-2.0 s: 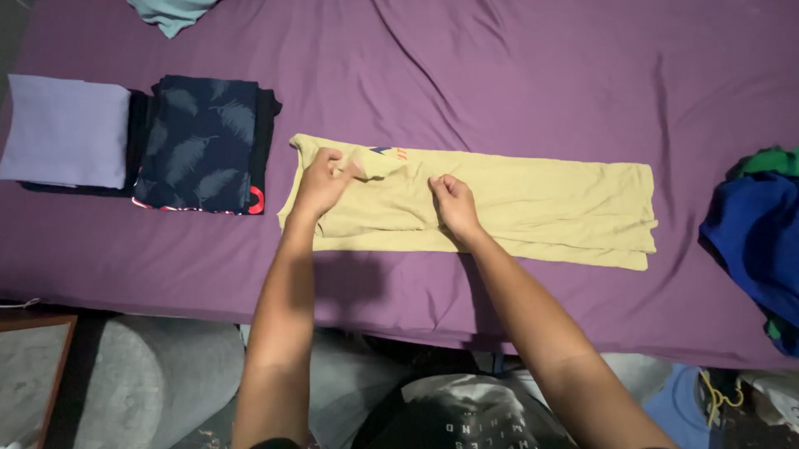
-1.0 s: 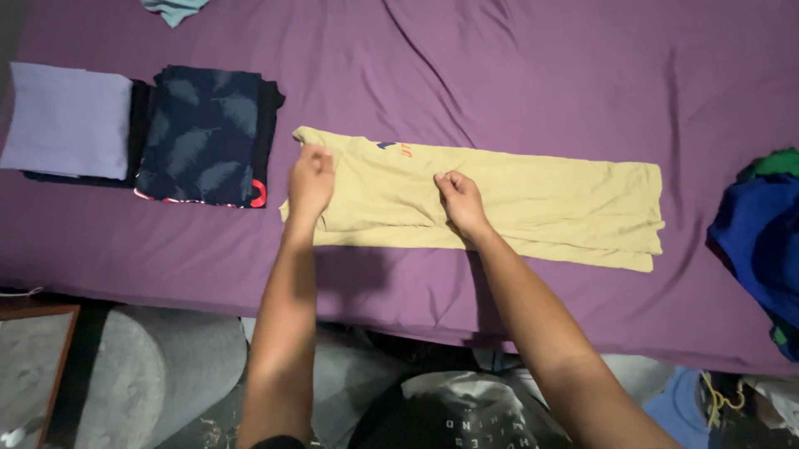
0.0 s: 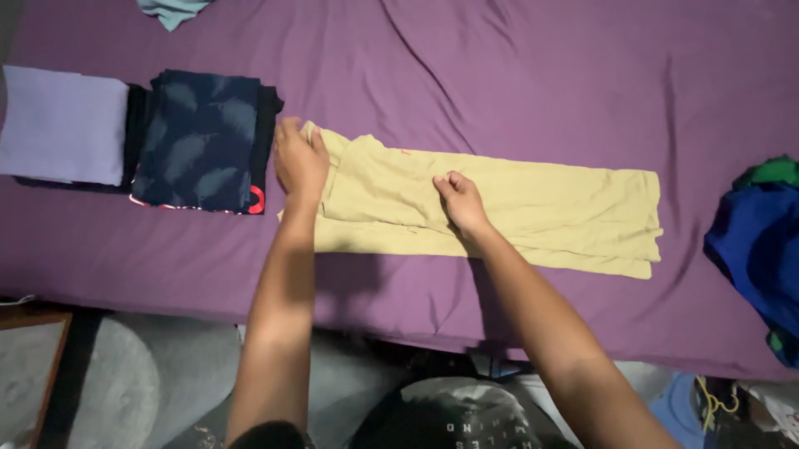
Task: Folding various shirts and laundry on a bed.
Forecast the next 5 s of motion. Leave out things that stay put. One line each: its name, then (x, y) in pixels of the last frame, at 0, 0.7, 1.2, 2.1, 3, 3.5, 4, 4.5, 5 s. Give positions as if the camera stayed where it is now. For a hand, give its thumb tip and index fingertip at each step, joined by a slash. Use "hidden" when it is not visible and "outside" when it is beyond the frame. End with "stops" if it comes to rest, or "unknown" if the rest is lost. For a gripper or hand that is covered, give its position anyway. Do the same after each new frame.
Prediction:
left hand: (319, 131)/(302, 132) (354, 168)/(340, 173) (338, 191)/(329, 205) (322, 132)/(321, 134) (319, 124)/(316, 126) (306, 136)/(288, 133) (330, 159)/(309, 178) (320, 161)/(311, 179) (451, 227)/(464, 200)
right hand: (436, 177)/(444, 192) (432, 176)/(433, 188) (430, 199)/(442, 184) (433, 201)/(441, 187) (605, 161)/(614, 174) (665, 185)/(671, 200) (646, 176)/(653, 189) (652, 165)/(660, 174) (616, 203)/(631, 193)

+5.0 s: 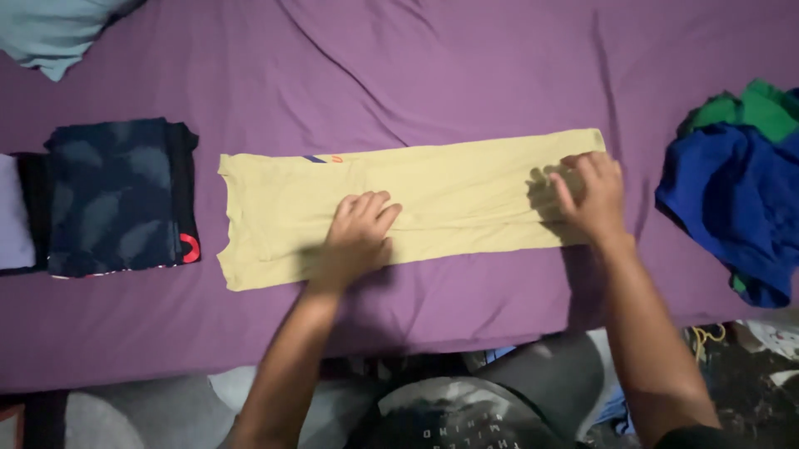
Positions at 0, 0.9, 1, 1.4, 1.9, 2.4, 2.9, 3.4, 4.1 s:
left hand: (390, 238)/(395, 208) (413, 228)/(416, 222) (413, 227)/(416, 224) (412, 226)/(414, 225) (409, 234)/(413, 228) (396, 195)/(396, 187) (379, 151)/(374, 152) (393, 161)/(388, 145) (424, 242)/(428, 237)
right hand: (558, 175)/(570, 163) (596, 207)/(607, 205) (593, 203)/(603, 201) (619, 188)/(619, 193) (605, 212)/(615, 200) (598, 150)/(608, 161) (602, 116)/(602, 127) (593, 109)/(607, 111) (592, 182)/(595, 181)

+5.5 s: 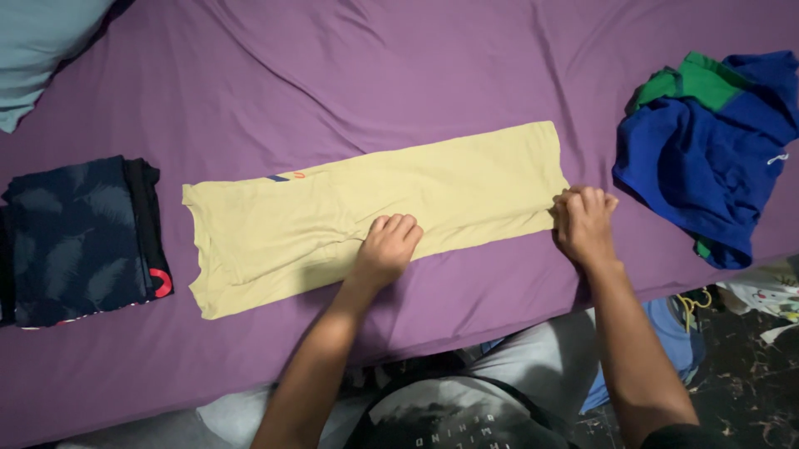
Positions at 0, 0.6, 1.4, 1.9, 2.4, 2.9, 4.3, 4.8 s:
left hand: (414, 242)/(416, 235) (418, 241)/(415, 234) (373, 212)/(364, 187) (393, 232)/(365, 195) (393, 237)/(376, 230) (389, 242)/(379, 235) (394, 191)/(364, 158) (382, 190)/(353, 152)
right hand: (558, 202)/(561, 198) (573, 188)/(579, 196) (404, 199)/(402, 192) (420, 206)/(443, 156) (373, 200)/(358, 177) (372, 223)/(352, 197) (446, 161)/(454, 134) (430, 173)/(444, 137)

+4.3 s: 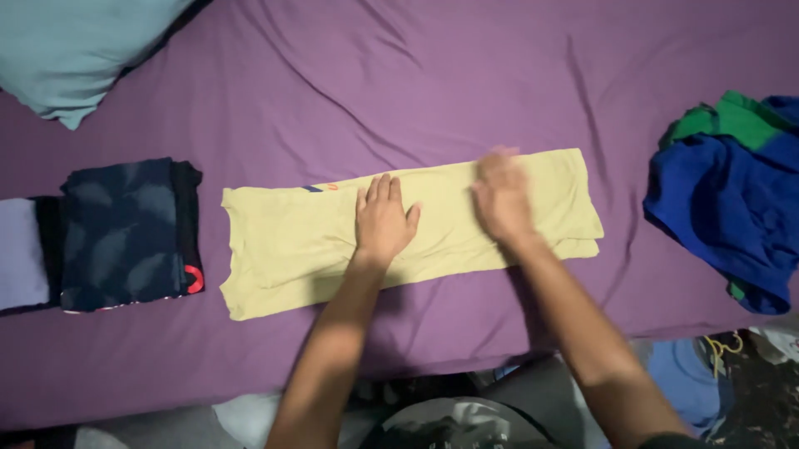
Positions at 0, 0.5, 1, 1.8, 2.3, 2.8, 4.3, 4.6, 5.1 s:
yellow t-shirt: (409, 227) (409, 227) (409, 227) (409, 227) (409, 227) (409, 227) (425, 216) (425, 220) (423, 224)
left hand: (420, 210)/(393, 176) (409, 208)/(384, 170) (402, 210)/(386, 180) (404, 214)/(387, 180) (404, 215)/(388, 180) (402, 213)/(385, 178) (422, 205)/(417, 174) (436, 255)/(434, 244) (410, 258)/(417, 254)
right hand: (473, 184)/(483, 158) (457, 194)/(472, 160) (439, 214)/(445, 178) (486, 192)/(501, 156) (471, 200)/(481, 166) (516, 187)/(533, 159) (592, 184)/(606, 187) (589, 220)/(599, 224) (600, 222)/(593, 226)

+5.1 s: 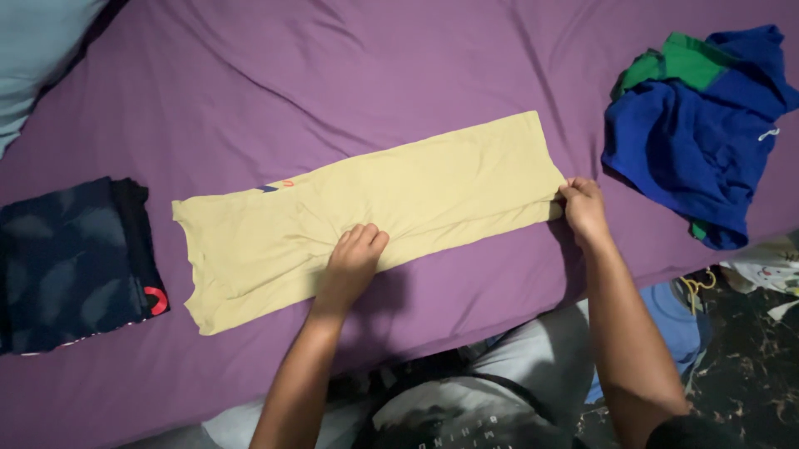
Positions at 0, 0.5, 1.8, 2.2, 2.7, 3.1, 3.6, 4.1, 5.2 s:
yellow t-shirt: (372, 213) (365, 218) (357, 220) (318, 234) (315, 238) (325, 232) (328, 232) stops
left hand: (374, 247)/(380, 242) (223, 242)/(174, 257) (506, 244)/(495, 192) (403, 181)/(428, 174) (409, 164)/(387, 162) (405, 167)/(394, 176) (404, 173)/(389, 176) (392, 168)/(385, 172) (390, 152)/(379, 148)
right hand: (562, 183)/(556, 187) (544, 145)/(556, 159) (527, 153)/(523, 137) (434, 189)/(425, 165) (429, 254)/(433, 225) (409, 252)/(421, 240) (410, 254)/(421, 250) (410, 261)/(413, 255) (393, 249)/(418, 225)

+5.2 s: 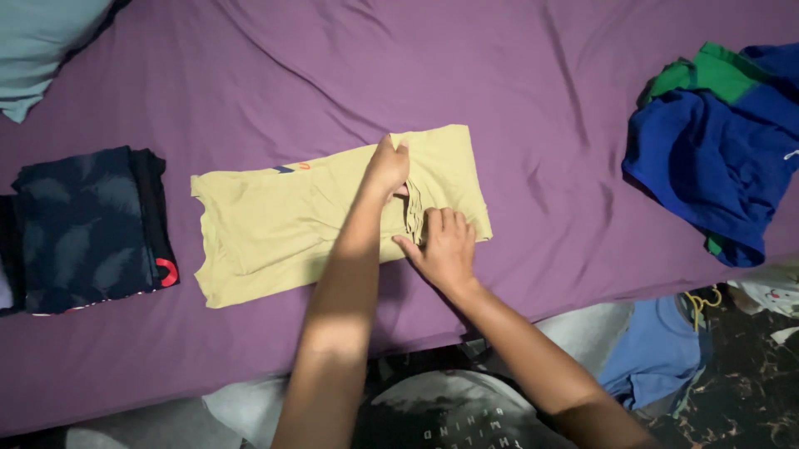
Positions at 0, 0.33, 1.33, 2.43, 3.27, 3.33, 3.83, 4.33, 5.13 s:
left hand: (405, 140)/(395, 136) (398, 142)/(398, 142) (365, 148)/(350, 144) (429, 253)/(424, 235) (401, 246)/(398, 242) (407, 226)/(407, 221) (473, 232)/(452, 187) (472, 244)/(455, 190) (461, 232)/(457, 187)
right hand: (401, 237)/(428, 215) (416, 237)/(420, 226) (473, 243)/(477, 241) (461, 244)/(462, 236) (468, 243)/(463, 236) (470, 232)/(465, 222) (440, 127)/(449, 129) (436, 121)/(445, 121) (480, 168)/(488, 180)

